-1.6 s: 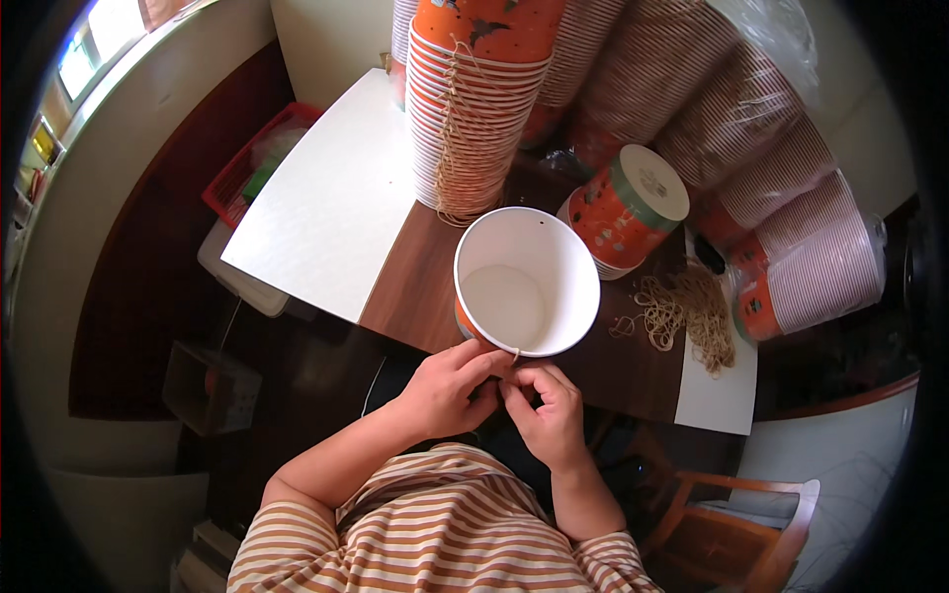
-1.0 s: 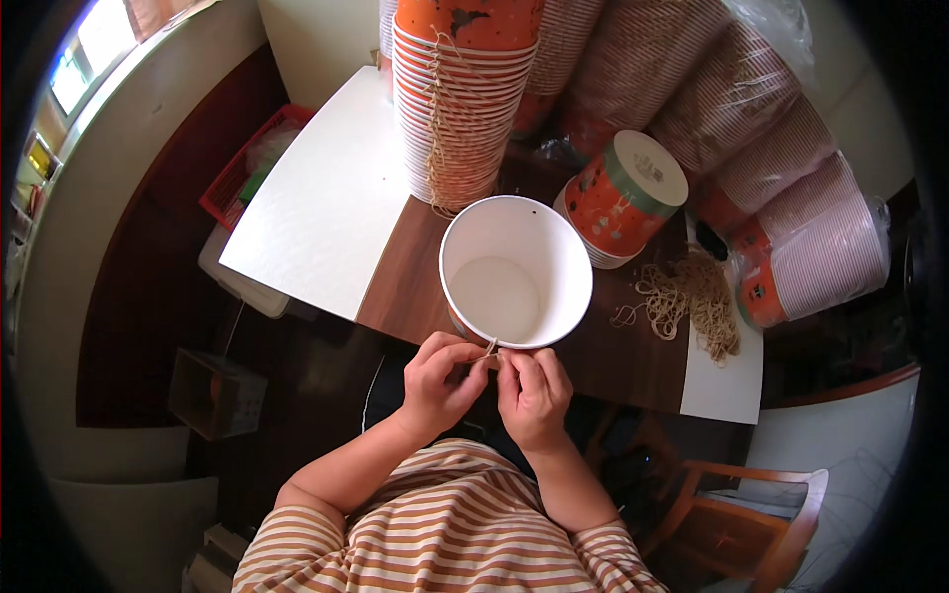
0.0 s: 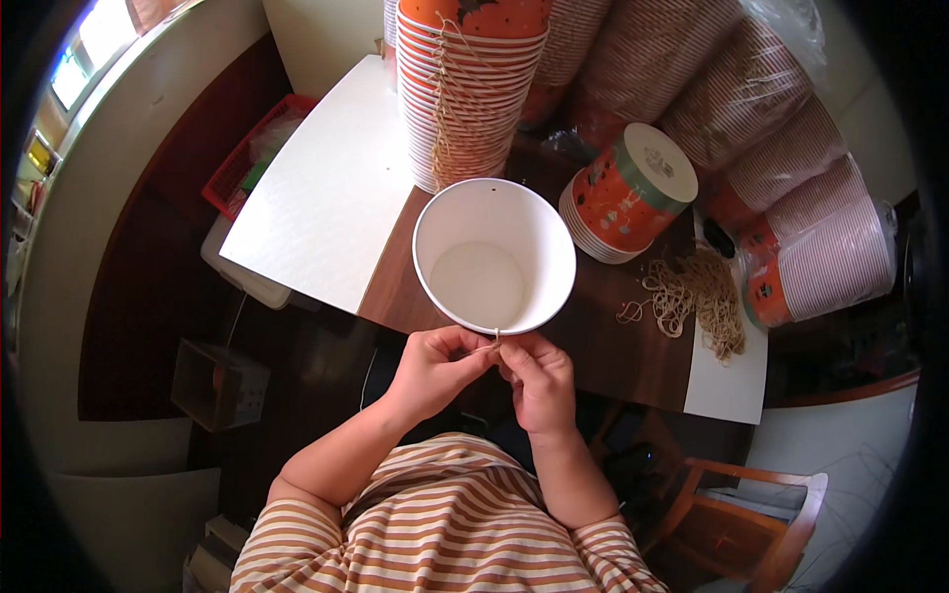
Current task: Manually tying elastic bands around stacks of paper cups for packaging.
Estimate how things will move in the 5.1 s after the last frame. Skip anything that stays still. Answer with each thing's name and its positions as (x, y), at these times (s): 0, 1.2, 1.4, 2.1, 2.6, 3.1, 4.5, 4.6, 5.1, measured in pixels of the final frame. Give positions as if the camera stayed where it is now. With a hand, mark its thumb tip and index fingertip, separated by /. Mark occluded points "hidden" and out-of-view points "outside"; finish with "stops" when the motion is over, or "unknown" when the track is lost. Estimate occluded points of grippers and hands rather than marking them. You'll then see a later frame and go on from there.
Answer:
orange paper bucket with white inside: (494, 256) (495, 257) (494, 255) (475, 253) (453, 253) (454, 257) (445, 238) (444, 238) (473, 240)
tan twine string: (495, 339) (488, 343) (490, 339) (488, 340) (492, 336) (496, 361) (496, 344) stops
left hand: (490, 348)/(488, 355) (474, 363)/(475, 355) (468, 355)/(467, 350) (469, 350)/(474, 348) (472, 360)/(473, 360) (479, 398)/(486, 393) (487, 392)/(495, 383) (487, 392)/(495, 383) (478, 396)/(485, 388)
right hand: (506, 345)/(498, 335) (498, 343)/(487, 338) (500, 339)/(493, 333) (504, 333)/(512, 328) (488, 345)/(488, 342) (506, 325)/(500, 326) (501, 297)/(516, 250) (501, 296)/(511, 256) (530, 297)/(526, 288)

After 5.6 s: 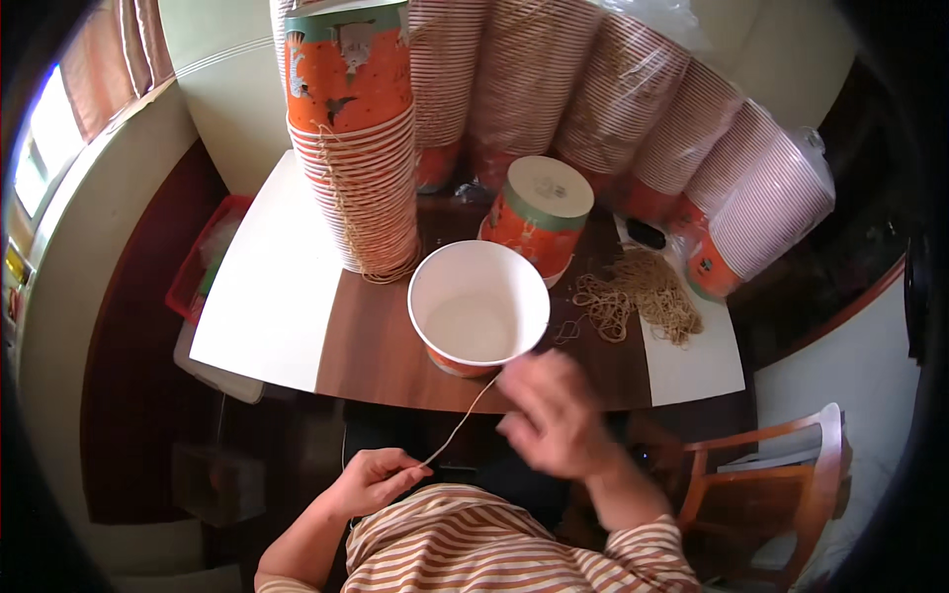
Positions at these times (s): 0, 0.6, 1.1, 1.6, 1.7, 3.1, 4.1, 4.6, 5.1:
orange paper bucket with white inside: (477, 307) (477, 307) (477, 307) (477, 307) (477, 307) (477, 307) (477, 307) (477, 307) (484, 325)
tan twine string: (463, 420) (492, 434) (483, 418) (496, 413) (497, 413) (480, 367) (518, 374) (519, 374) (429, 346)
left hand: (417, 473)/(424, 473) (434, 444)/(459, 470) (453, 478)/(458, 491) (438, 455)/(452, 469) (441, 458)/(453, 470) (398, 330)/(405, 315) (412, 281)/(418, 271) (413, 281)/(421, 270) (413, 334)/(417, 328)
right hand: (513, 417)/(508, 370) (498, 431)/(503, 429) (458, 496)/(441, 448) (459, 462)/(456, 456) (460, 461)/(457, 456) (448, 324)/(452, 321) (443, 271)/(447, 278) (440, 271)/(444, 279) (433, 320)/(434, 312)

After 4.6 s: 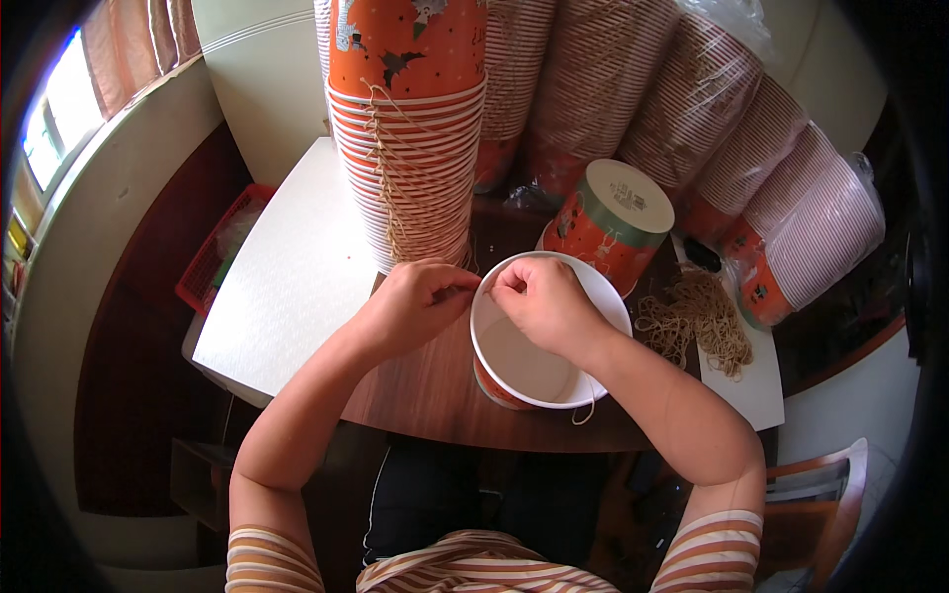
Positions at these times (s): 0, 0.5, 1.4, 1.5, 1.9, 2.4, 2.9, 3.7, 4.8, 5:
orange paper bucket with white inside: (546, 334) (552, 355) (565, 379) (570, 375) (561, 390) (559, 384) (547, 393) (493, 372) (467, 364) (464, 367)
tan twine string: (584, 412) (483, 378) (536, 433) (623, 389) (529, 437) (522, 441) (543, 447) (490, 427) (469, 392) (474, 393)
left hand: (465, 296)/(474, 284) (465, 362)/(469, 355) (512, 462)/(525, 442) (520, 467)/(529, 446) (498, 464)/(499, 456) (500, 463)/(498, 457) (481, 467)/(493, 475) (475, 468)/(470, 462) (467, 463)/(462, 461) (464, 463)/(467, 458)
right hand: (499, 287)/(502, 296) (491, 347)/(490, 336) (555, 476)/(549, 471) (542, 471)/(535, 468) (560, 471)/(571, 469) (531, 463)/(533, 438) (520, 485)/(522, 481) (506, 467)/(501, 452) (493, 452)/(476, 447) (491, 452)/(474, 447)

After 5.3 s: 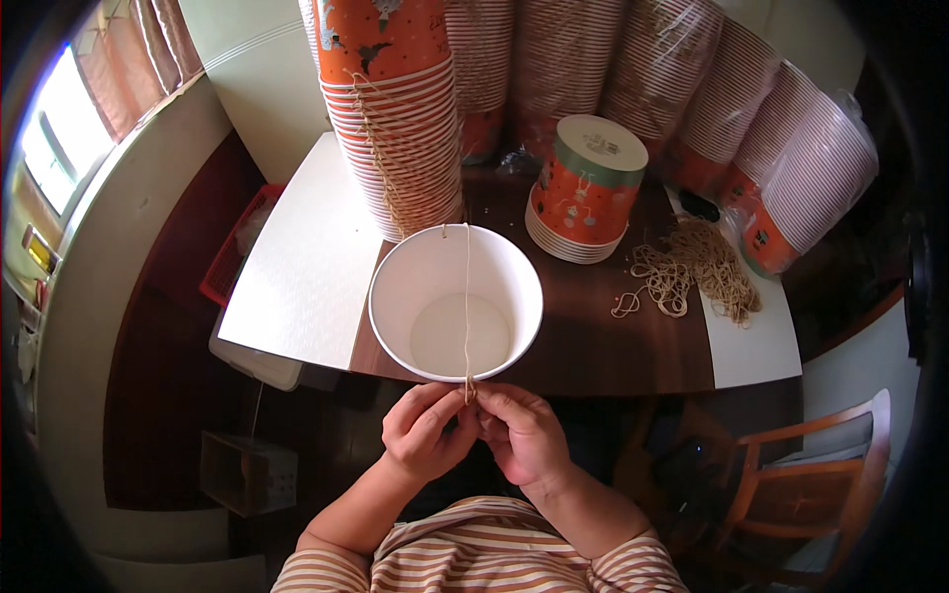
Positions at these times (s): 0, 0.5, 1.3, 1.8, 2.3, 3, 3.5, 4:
tan twine string: (467, 329) (465, 330) (450, 334) (451, 333) (453, 333) (455, 332) (451, 333) (447, 333)
left hand: (463, 398)/(465, 391) (458, 399)/(460, 392) (450, 401)/(448, 398) (450, 397)/(453, 393) (446, 400)/(444, 391) (450, 407)/(454, 391) (449, 404)/(453, 391) (451, 408)/(451, 401)

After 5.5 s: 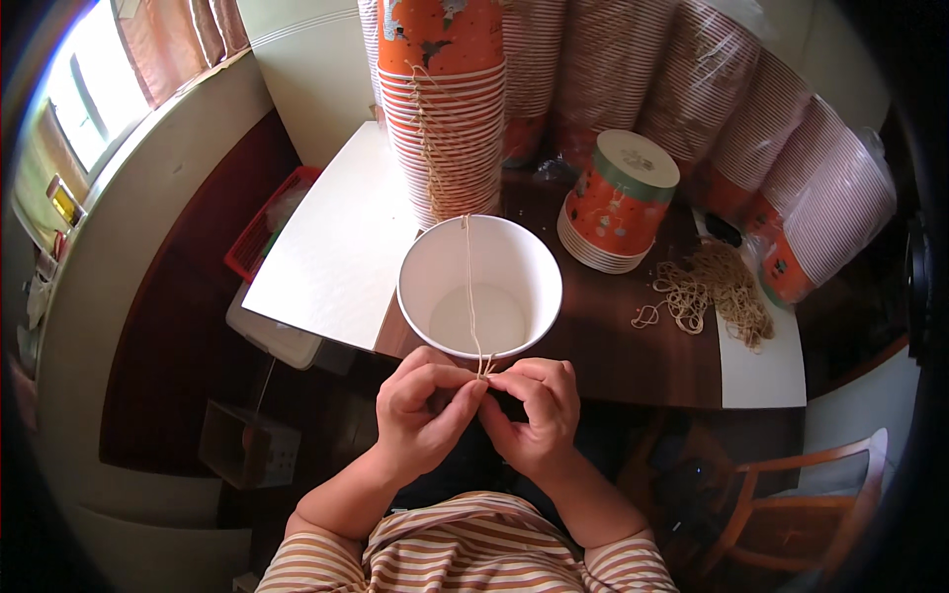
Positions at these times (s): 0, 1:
orange paper bucket with white inside: (479, 289) (499, 289)
tan twine string: (473, 326) (475, 352)
right hand: (480, 392)/(491, 377) (498, 374)/(498, 364)

